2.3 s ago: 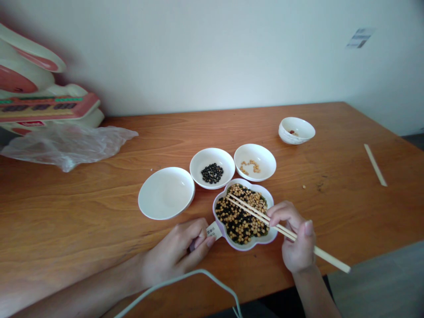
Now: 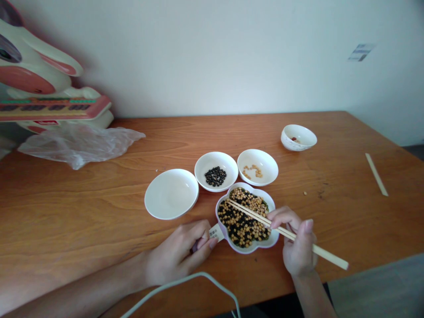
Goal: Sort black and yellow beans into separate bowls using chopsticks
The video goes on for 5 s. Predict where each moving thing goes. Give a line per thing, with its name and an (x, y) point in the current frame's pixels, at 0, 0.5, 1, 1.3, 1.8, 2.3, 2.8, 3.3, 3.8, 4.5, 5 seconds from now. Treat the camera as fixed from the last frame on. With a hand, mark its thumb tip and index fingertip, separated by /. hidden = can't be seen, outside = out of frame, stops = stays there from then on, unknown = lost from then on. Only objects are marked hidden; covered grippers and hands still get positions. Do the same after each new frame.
pair of wooden chopsticks: (288, 234) (287, 234) (287, 233) (290, 234) (320, 236) (318, 233) (311, 229) (302, 226) (295, 225) (293, 223) (302, 229)
right hand: (311, 226)/(273, 231) (316, 229)/(273, 232) (308, 223)/(272, 230) (316, 226)/(275, 231) (374, 247)/(311, 231) (358, 235)/(304, 222) (334, 221)/(299, 219) (298, 210)/(290, 217) (287, 211)/(281, 214) (275, 213)/(279, 210) (302, 219)/(282, 215)

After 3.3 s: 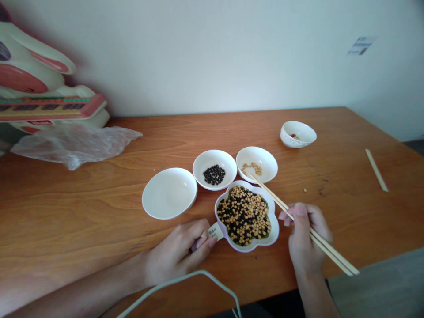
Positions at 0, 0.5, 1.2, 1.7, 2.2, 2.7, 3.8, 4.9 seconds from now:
pair of wooden chopsticks: (302, 223) (295, 223) (293, 220) (302, 226) (301, 241) (301, 244) (307, 245) (328, 233)
right hand: (298, 207)/(290, 215) (287, 208)/(280, 212) (275, 210)/(279, 208) (302, 216)/(282, 213) (319, 236)/(280, 232) (323, 240)/(278, 235) (341, 245)/(287, 238) (363, 230)/(308, 218)

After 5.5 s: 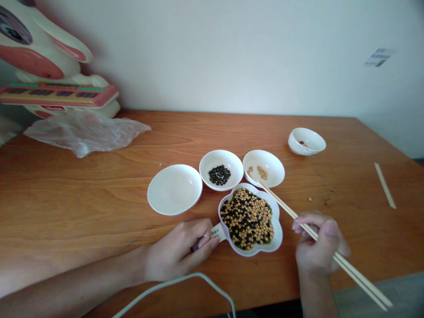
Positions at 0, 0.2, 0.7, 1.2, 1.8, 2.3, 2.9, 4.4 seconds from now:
pair of wooden chopsticks: (321, 242) (320, 239) (308, 247) (308, 246) (330, 253) (337, 244) (333, 244) (319, 244)
right hand: (329, 226)/(299, 222) (348, 232)/(298, 221) (351, 255)/(283, 240) (343, 247)/(282, 239) (391, 266)/(305, 239) (385, 246)/(315, 226) (376, 241)/(311, 226) (359, 239)/(295, 236)

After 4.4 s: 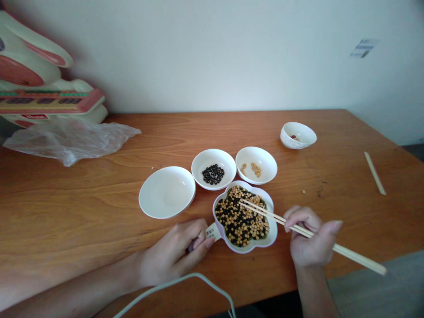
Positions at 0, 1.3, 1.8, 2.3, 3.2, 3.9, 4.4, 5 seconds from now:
pair of wooden chopsticks: (310, 235) (331, 247) (331, 242) (312, 236) (319, 240) (321, 246) (318, 240) (318, 240)
right hand: (347, 228)/(289, 230) (385, 254)/(307, 233) (383, 246)/(307, 229) (357, 236)/(289, 229) (368, 243)/(295, 231) (368, 248)/(296, 235) (358, 237)/(292, 230) (362, 238)/(292, 231)

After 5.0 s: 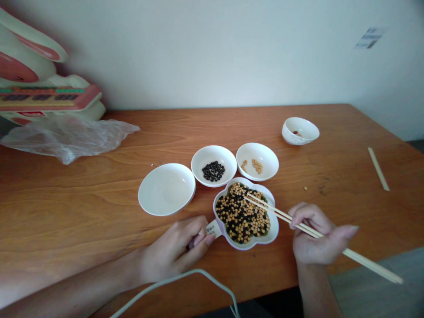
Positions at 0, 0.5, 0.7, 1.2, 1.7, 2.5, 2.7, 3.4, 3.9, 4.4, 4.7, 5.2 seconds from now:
pair of wooden chopsticks: (321, 237) (326, 238) (321, 234) (320, 234) (339, 244) (326, 231) (321, 228) (293, 213) (293, 212) (297, 213) (305, 221) (309, 231)
right hand: (368, 235)/(294, 228) (378, 239)/(300, 231) (366, 231)/(295, 228) (361, 228)/(294, 228) (402, 255)/(315, 230) (354, 219)/(306, 217) (333, 212)/(301, 215) (283, 200)/(279, 200) (286, 199)/(276, 201) (292, 198)/(279, 193) (303, 203)/(286, 204) (305, 210)/(290, 215)

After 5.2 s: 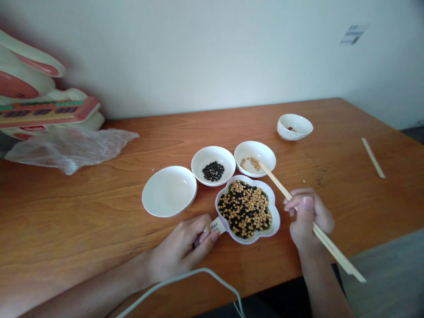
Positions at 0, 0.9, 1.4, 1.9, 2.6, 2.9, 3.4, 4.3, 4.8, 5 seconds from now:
pair of wooden chopsticks: (308, 220) (304, 239) (302, 237) (304, 238) (313, 217) (312, 223) (306, 223) (308, 228) (309, 225) (314, 226)
right hand: (303, 200)/(289, 207) (309, 222)/(281, 223) (303, 224)/(282, 225) (301, 219)/(277, 222) (325, 195)/(282, 210) (327, 204)/(282, 213) (336, 210)/(281, 218) (288, 207)/(280, 220) (296, 220)/(292, 223) (326, 218)/(302, 225)

